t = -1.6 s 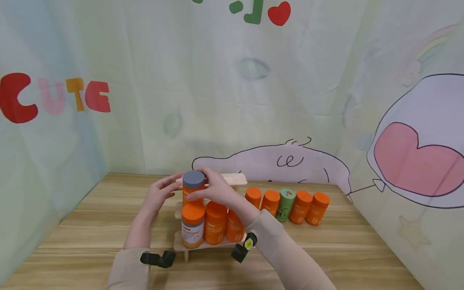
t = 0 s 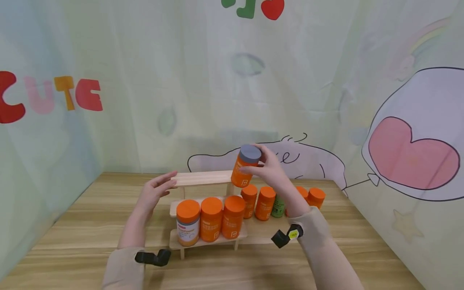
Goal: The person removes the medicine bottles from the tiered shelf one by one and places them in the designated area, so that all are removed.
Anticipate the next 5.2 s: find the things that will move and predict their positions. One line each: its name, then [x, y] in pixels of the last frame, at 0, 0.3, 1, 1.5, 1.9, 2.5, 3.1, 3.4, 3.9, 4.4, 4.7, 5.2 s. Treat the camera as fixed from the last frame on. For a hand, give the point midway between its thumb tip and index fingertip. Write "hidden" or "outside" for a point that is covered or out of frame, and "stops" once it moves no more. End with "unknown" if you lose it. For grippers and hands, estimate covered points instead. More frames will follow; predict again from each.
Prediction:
orange bottle with gray cap: [246, 166] [259, 174] [264, 198] [260, 205] [256, 213] [254, 217] stops
right hand: [235, 157] [248, 165] [251, 186] [248, 196] [244, 204] [242, 207] [242, 208] [244, 203] [245, 190] [232, 195] [226, 202] [223, 207]

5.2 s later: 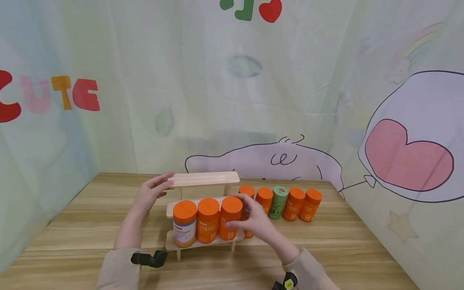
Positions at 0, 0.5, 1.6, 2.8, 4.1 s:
orange bottle with orange cap: [230, 218] [230, 218] [269, 190] [273, 214] [268, 220]
right hand: [220, 208] [219, 208] [260, 181] [264, 204] [258, 210]

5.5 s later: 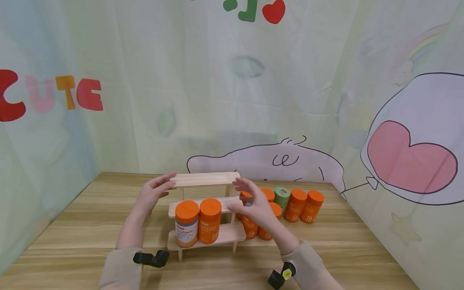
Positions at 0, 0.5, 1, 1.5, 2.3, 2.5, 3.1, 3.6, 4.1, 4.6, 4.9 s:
orange bottle with orange cap: [210, 222] [210, 222] [210, 221] [210, 221] [224, 210] [235, 205] [274, 188] [296, 194] [293, 208] [288, 217] [287, 219]
right hand: [224, 190] [204, 203] [198, 208] [198, 208] [214, 198] [225, 192] [264, 177] [285, 182] [283, 196] [277, 206] [276, 208]

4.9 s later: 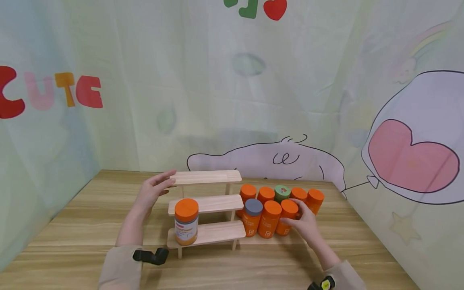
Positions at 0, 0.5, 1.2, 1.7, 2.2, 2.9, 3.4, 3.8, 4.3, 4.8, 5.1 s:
white-labeled bottle with orange cap: [186, 222] [186, 222] [186, 222] [186, 222] [186, 222] [187, 222] [187, 223] [195, 221] [223, 213] [268, 194] [293, 190]
right hand: [275, 207] [276, 204] [260, 185] [224, 183] [187, 198] [175, 212] [175, 212] [182, 210] [213, 201] [257, 185] [282, 180]

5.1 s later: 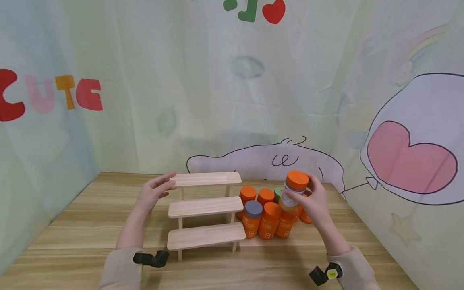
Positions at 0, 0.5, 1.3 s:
white-labeled bottle with orange cap: [293, 191] [312, 199] hidden
right hand: [282, 182] [301, 189] unknown

